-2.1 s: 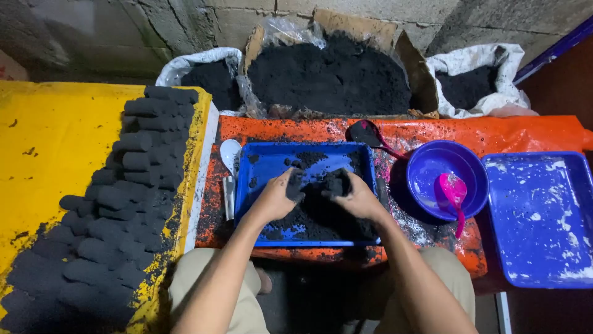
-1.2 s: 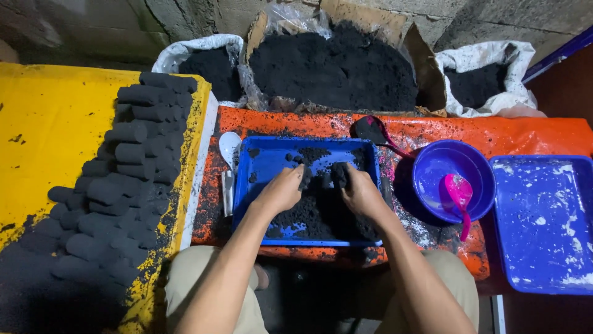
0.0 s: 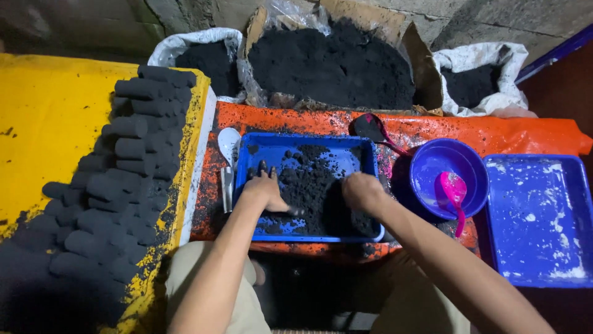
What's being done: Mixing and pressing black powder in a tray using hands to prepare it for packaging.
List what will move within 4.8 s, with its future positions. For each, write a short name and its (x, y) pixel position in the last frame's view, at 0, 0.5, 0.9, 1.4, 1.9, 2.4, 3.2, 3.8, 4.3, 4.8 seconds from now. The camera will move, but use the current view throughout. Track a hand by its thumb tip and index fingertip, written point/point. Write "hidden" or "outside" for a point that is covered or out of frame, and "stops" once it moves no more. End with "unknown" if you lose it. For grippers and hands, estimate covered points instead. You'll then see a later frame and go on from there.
black powder mixture: (315, 195) (313, 195) (307, 200) (311, 201) (310, 207) (307, 198) (318, 192) (323, 186) (322, 187) (317, 186)
left hand: (288, 208)/(274, 171) (271, 215)/(277, 175) (274, 228)/(281, 181) (309, 236)/(309, 172) (296, 209)/(305, 179) (291, 190)/(300, 178) (294, 177)/(299, 165) (302, 170)/(307, 154) (299, 151)/(301, 147) (291, 159)/(295, 149)
right hand: (352, 192)/(353, 194) (337, 236)/(347, 227) (333, 234)/(336, 190) (317, 230)/(318, 173) (330, 208)/(321, 184) (317, 216)/(313, 184) (339, 174)/(340, 175) (343, 165)/(341, 156) (340, 155)/(345, 143) (332, 156)/(335, 146)

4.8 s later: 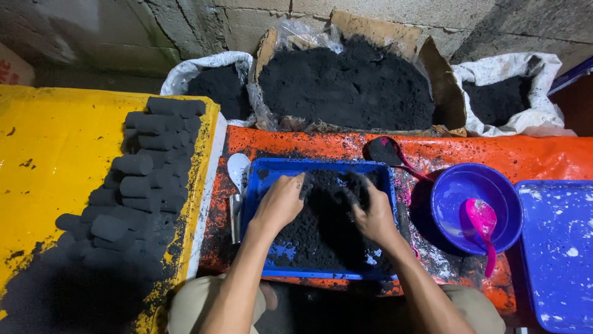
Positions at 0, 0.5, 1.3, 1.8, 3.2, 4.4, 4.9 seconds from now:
black powder mixture: (326, 225) (322, 225) (324, 225) (325, 223) (320, 228) (328, 229) (324, 240)
left hand: (298, 196)/(302, 183) (287, 204)/(290, 196) (301, 208)/(306, 179) (326, 235)/(322, 202) (301, 205)/(305, 175) (305, 211)/(312, 212) (292, 253)/(296, 222)
right hand: (342, 192)/(345, 180) (349, 204)/(350, 201) (345, 222)/(344, 198) (336, 237)/(336, 206) (342, 212)/(334, 195) (349, 204)/(345, 203) (347, 250)/(360, 210)

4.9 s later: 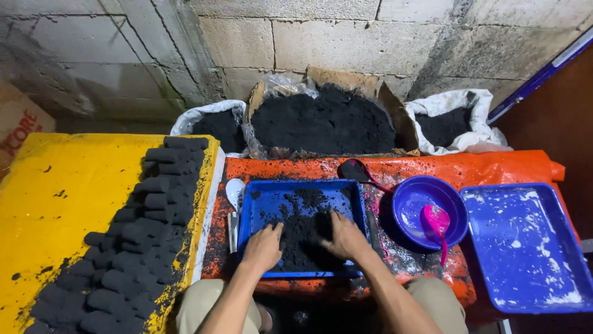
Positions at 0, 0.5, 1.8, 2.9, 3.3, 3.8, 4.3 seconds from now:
black powder mixture: (304, 238) (303, 238) (314, 231) (311, 231) stops
left hand: (278, 249)/(281, 225) (290, 255)/(294, 226) (295, 223)/(299, 209) (286, 216)/(296, 194) (286, 204)/(294, 186) (282, 209)/(291, 185) (281, 208)/(292, 187)
right hand: (322, 244)/(331, 213) (319, 241)/(314, 228) (333, 218)/(333, 205) (321, 206)/(323, 195) (336, 176)/(329, 182) (322, 181)/(319, 185) (329, 177)/(325, 191)

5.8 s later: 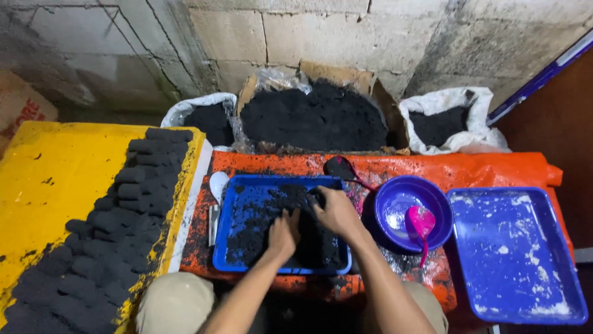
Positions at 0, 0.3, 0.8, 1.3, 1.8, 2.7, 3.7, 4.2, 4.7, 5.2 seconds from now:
black powder mixture: (301, 230) (296, 232) (286, 229) (284, 229) (285, 229) (283, 229) (280, 228) (280, 229) (288, 229) (288, 225)
left hand: (295, 232)/(296, 210) (276, 224)/(275, 215) (270, 204)/(273, 191) (259, 213)/(274, 197) (256, 208)/(266, 193) (264, 201)/(270, 189) (260, 205)/(264, 199) (264, 201)/(269, 186) (272, 236)/(265, 203) (271, 246)/(269, 220)
right hand: (311, 206)/(311, 191) (308, 206)/(308, 193) (303, 185)/(303, 186) (310, 178)/(312, 179) (309, 196)/(312, 181) (311, 198)/(313, 182) (303, 203)/(301, 192) (313, 193)/(313, 191) (309, 233)/(314, 220) (310, 255)/(306, 225)

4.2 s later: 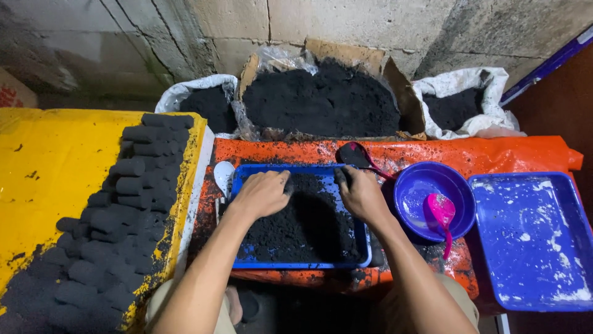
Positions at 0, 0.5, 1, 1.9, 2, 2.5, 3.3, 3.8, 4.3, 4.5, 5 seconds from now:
left hand: (283, 191)/(287, 174) (289, 228)/(279, 192) (287, 238)/(284, 210) (273, 211)/(275, 212) (272, 211)/(273, 212) (276, 195)/(283, 195) (276, 202)/(276, 197) (277, 191)/(274, 193) (270, 200)/(267, 191) (269, 193)/(271, 196) (303, 258)/(286, 209)
right hand: (340, 182)/(338, 179) (331, 224)/(334, 209) (329, 247)/(324, 215) (298, 240)/(298, 205) (300, 237)/(297, 211) (310, 214)/(310, 200) (329, 199)/(330, 184) (334, 195)/(337, 179) (329, 194)/(330, 180) (331, 200)/(330, 183) (324, 253)/(332, 200)

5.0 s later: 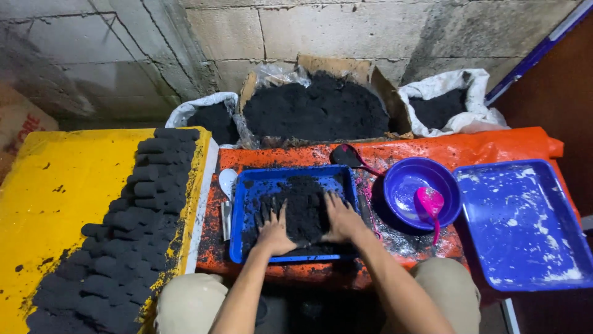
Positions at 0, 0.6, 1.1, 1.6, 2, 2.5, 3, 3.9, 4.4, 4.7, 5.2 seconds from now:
black powder mixture: (304, 213) (300, 209) (302, 223) (303, 224) (300, 227) (298, 226) (300, 224) (306, 224) (300, 221) (304, 222) (314, 225)
left hand: (300, 245)/(283, 204) (305, 226)/(294, 189) (294, 235)/(299, 209) (285, 239)/(295, 219) (261, 260)/(274, 218) (270, 256)/(282, 219) (291, 260)/(291, 217) (287, 230)/(300, 208) (288, 238)/(293, 204) (290, 231)/(293, 211) (292, 225)/(298, 209)
right hand: (321, 242)/(326, 194) (310, 233)/(306, 187) (312, 243)/(309, 210) (323, 229)/(314, 216) (354, 257)/(330, 210) (332, 255)/(311, 211) (335, 261)/(315, 210) (324, 227)/(311, 205) (307, 243)/(298, 215) (315, 230)/(302, 217) (319, 205)/(319, 198)

